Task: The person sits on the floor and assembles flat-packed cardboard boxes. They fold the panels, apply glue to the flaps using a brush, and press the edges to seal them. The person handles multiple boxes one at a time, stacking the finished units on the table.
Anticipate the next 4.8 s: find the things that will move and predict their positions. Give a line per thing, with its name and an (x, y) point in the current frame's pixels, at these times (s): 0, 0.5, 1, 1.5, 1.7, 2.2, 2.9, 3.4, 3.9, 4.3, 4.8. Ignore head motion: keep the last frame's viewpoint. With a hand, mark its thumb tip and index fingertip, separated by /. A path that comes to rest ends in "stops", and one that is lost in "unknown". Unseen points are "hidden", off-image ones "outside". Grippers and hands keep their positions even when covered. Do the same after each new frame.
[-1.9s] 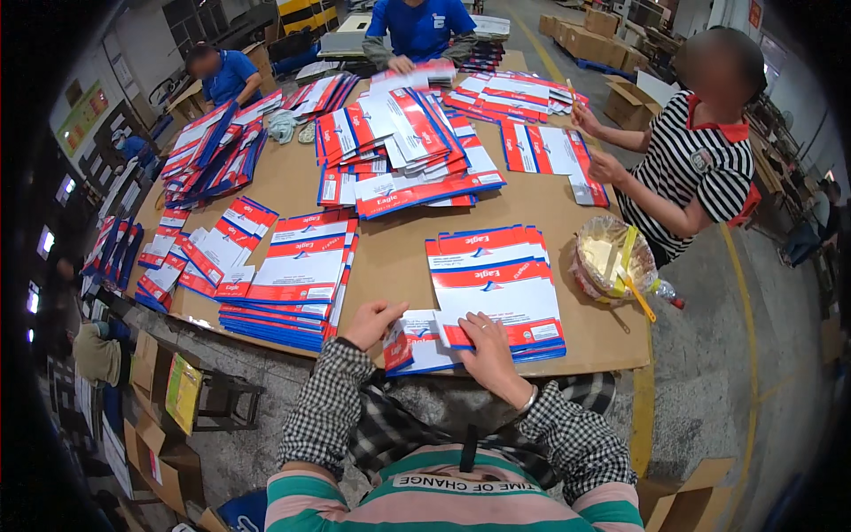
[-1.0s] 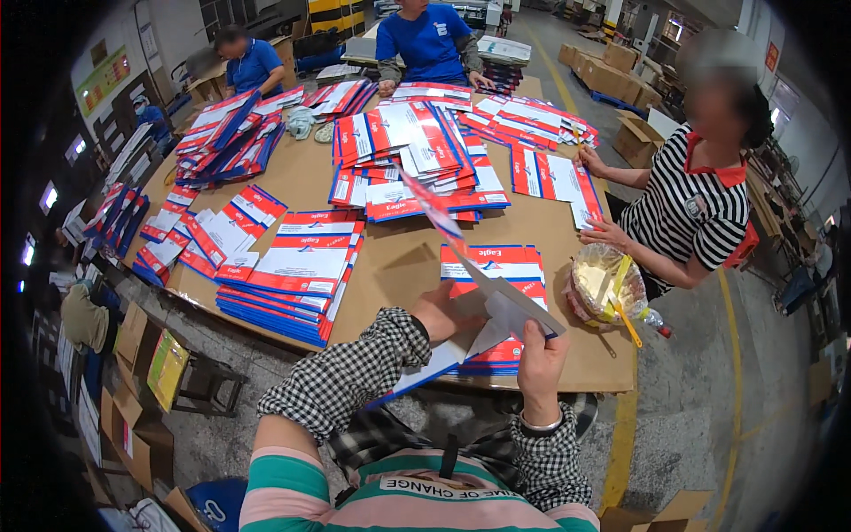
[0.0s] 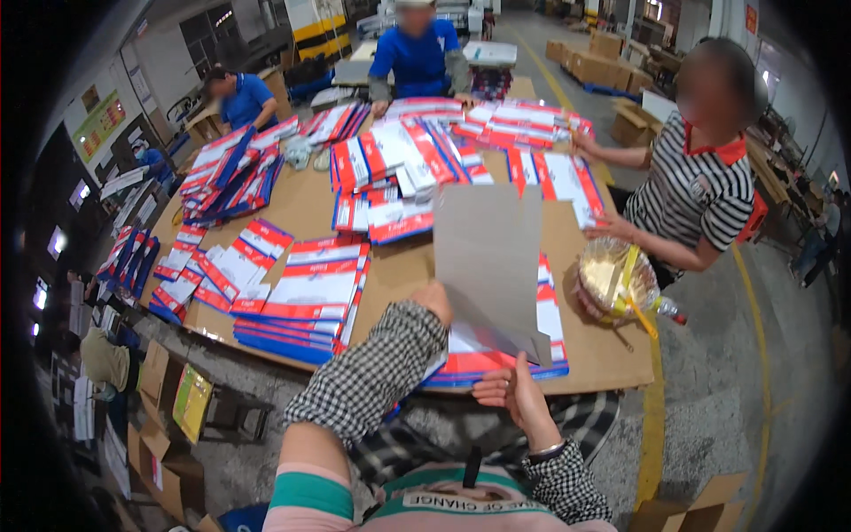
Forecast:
red, white and blue Eagle cardboard box blank: (487, 279) (517, 312) (502, 291) (492, 285) (486, 282) (506, 294) (489, 299) (464, 295) (469, 309) (478, 311) (486, 312)
yellow-handled glue brush: (641, 317) (641, 317) (641, 317) (641, 317) (641, 317) (641, 317) (641, 317) (640, 303) (620, 262) stops
left hand: (448, 309)/(441, 304) (442, 319)/(436, 308) (436, 329)/(440, 305) (432, 335)/(432, 315) (433, 336)/(432, 318) (442, 343)/(445, 324) (428, 333)/(433, 326) (404, 338)/(410, 337) (411, 340)/(418, 336) (414, 338)/(420, 336) (417, 337)/(425, 334)
right hand: (526, 354)/(488, 372) (506, 349)/(501, 337) (483, 357)/(491, 344) (494, 340)/(496, 334) (475, 352)/(473, 341) (459, 359)/(458, 356) (634, 359)/(614, 364) (662, 306)/(657, 305) (621, 256)/(622, 256) (623, 257)/(621, 260) (641, 251)/(635, 253)

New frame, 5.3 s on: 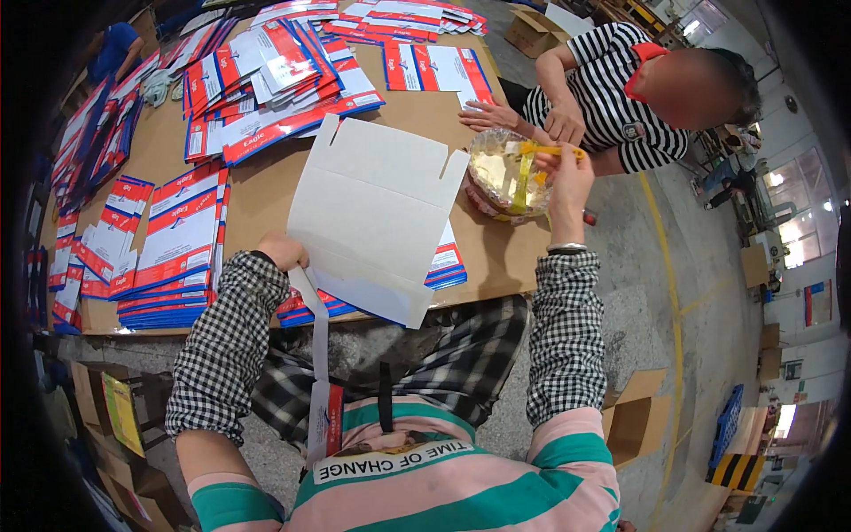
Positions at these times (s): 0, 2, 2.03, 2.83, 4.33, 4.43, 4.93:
red, white and blue Eagle cardboard box blank: (370, 223) (395, 200) (395, 199) (400, 196) (368, 176) (348, 169) (286, 277)
yellow-handled glue brush: (545, 150) (333, 273) (335, 270) (331, 278) (603, 285) (642, 272) (598, 232)
left hand: (296, 268)/(302, 262) (317, 282)/(311, 260) (318, 282)/(311, 261) (319, 284)/(315, 253) (310, 256)/(313, 245) (313, 253)/(323, 232) (298, 278)/(303, 268)
right hand: (568, 144)/(561, 142) (327, 256)/(321, 254) (329, 255)/(323, 253) (324, 269)/(323, 266) (665, 265)/(651, 235) (678, 278)/(673, 245) (643, 266)/(628, 239)

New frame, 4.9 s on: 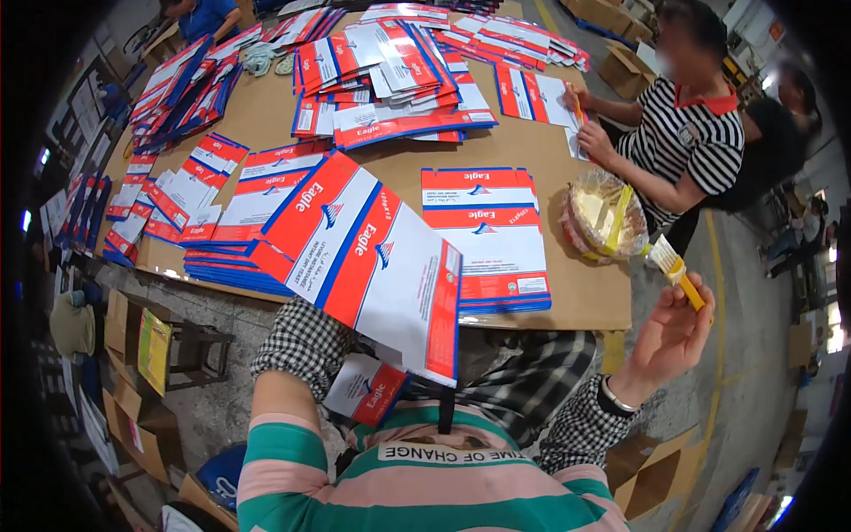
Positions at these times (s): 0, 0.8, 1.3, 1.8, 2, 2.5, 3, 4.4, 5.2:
red, white and blue Eagle cardboard box blank: (372, 266) (502, 228) (497, 233) (476, 231) (474, 226) (471, 221) (444, 229) (454, 240) (424, 282)
yellow-handled glue brush: (681, 277) (619, 265) (636, 279) (587, 255) (573, 254) (570, 252) (462, 247) (519, 204) (500, 256)
left hand: (386, 269)/(389, 261) (411, 232)/(398, 210) (422, 293)/(422, 234) (389, 305)/(374, 265) (405, 304)/(387, 250) (414, 267)/(406, 242) (364, 271)/(366, 260) (381, 340)/(374, 339) (357, 376)/(339, 372)
right hand: (710, 314)/(703, 287) (659, 285)/(644, 264) (672, 299)/(661, 281) (635, 267)/(615, 240) (605, 262)/(580, 233) (564, 267)/(553, 266) (431, 283)/(438, 245) (466, 233)/(462, 220) (455, 292)/(467, 259)

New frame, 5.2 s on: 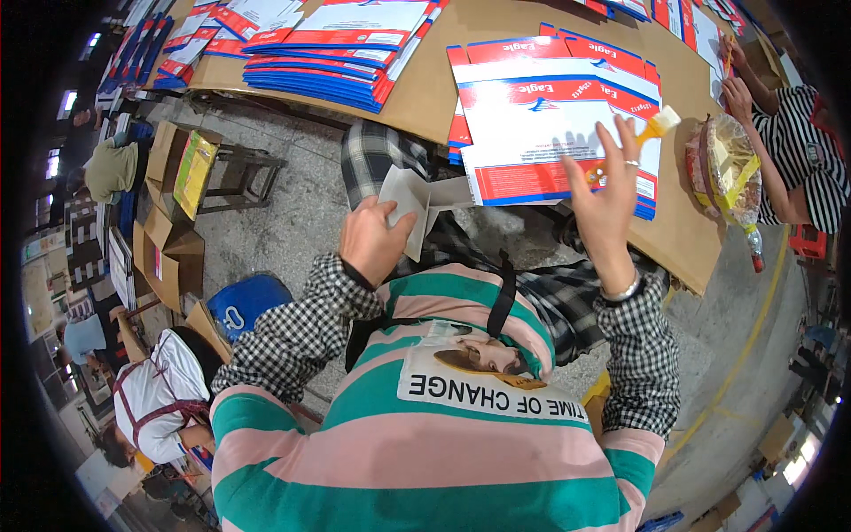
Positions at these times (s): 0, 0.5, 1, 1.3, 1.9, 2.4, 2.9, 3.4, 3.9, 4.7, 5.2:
red, white and blue Eagle cardboard box blank: (535, 133) (542, 139) (565, 172) (551, 181) (540, 177) (544, 181) (611, 170) (637, 176) (641, 178) (639, 177) (618, 186)
yellow-handled glue brush: (636, 144) (613, 154) (741, 186) (773, 200) (735, 158) (759, 175) (559, 197) (522, 194) (529, 204) (513, 199) (633, 168)
left hand: (413, 217)/(392, 208) (430, 205)/(398, 167) (413, 213)/(420, 172) (403, 235)/(422, 193) (398, 241)/(403, 205) (396, 238)/(409, 205) (449, 211)/(456, 179) (463, 204)/(470, 170) (469, 201)/(473, 169) (469, 201)/(473, 169) (440, 199)/(447, 182)
right hand: (568, 160)/(598, 128) (554, 177)/(582, 142) (750, 194)/(750, 162) (788, 198)/(777, 195) (745, 146)/(740, 156) (784, 183)/(777, 178) (567, 192)/(562, 190) (521, 198)/(523, 195) (527, 205)/(529, 199) (515, 199)/(513, 197) (667, 155)/(653, 161)

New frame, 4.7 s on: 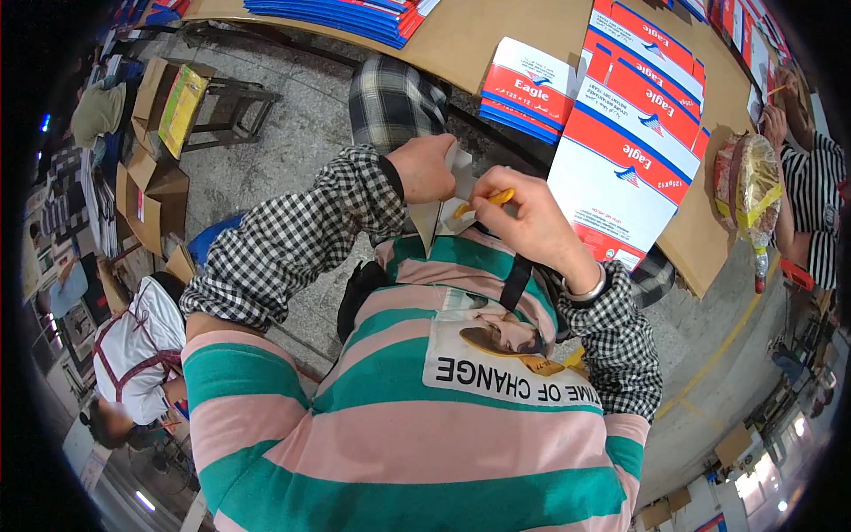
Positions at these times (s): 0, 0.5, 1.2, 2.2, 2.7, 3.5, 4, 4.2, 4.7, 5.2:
red, white and blue Eagle cardboard box blank: (614, 189) (596, 189) (601, 36) (604, 39) (600, 27) (609, 32) (600, 29) (595, 26) (584, 22) (582, 21)
yellow-handled glue brush: (481, 203) (593, 198) (718, 249) (653, 187) (680, 204) (695, 205) (720, 231) (781, 249) (752, 166) (754, 162)
left hand: (445, 194)/(454, 161) (420, 187)/(430, 168) (528, 128)/(539, 111) (555, 163)/(567, 143) (568, 162)/(578, 156) (582, 164)/(591, 162) (586, 157)/(594, 153) (584, 158)/(592, 152) (570, 163)/(573, 156) (561, 163)/(568, 150)
right hand: (483, 204)/(482, 202) (632, 191)/(616, 193) (760, 291)/(747, 264) (585, 190)/(613, 180) (627, 186)/(677, 178) (624, 190)/(692, 180) (662, 203)/(721, 204) (758, 231)/(781, 226) (757, 160)/(757, 163) (763, 158)/(759, 161)

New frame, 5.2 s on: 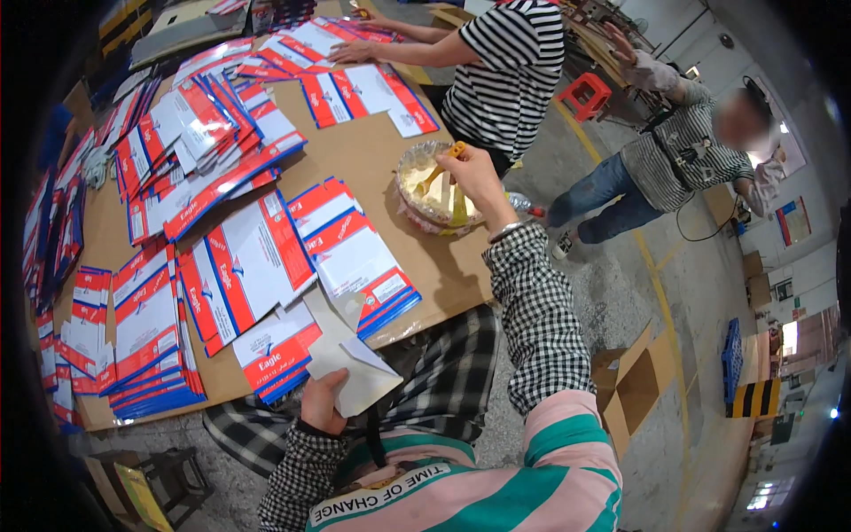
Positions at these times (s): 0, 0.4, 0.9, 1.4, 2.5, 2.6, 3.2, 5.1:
red, white and blue Eagle cardboard box blank: (255, 273) (255, 267) (249, 274) (255, 272) (251, 268) (251, 268) (249, 257) (249, 278)
yellow-handled glue brush: (439, 169) (439, 167) (495, 110) (453, 262) (418, 359) (414, 358) (415, 339) (413, 377)
left hand: (344, 371)/(343, 353) (344, 371)/(347, 351) (337, 373)/(343, 351) (337, 371)/(342, 353) (351, 323)/(355, 299) (351, 323)/(353, 296) (345, 321)/(344, 298) (348, 335)/(354, 320)
right hand: (439, 157)/(441, 162) (440, 157)/(441, 161) (517, 96)/(518, 93) (488, 229)/(469, 216) (424, 357)/(419, 354) (423, 350)/(418, 348) (424, 336)/(421, 336) (421, 371)/(418, 371)

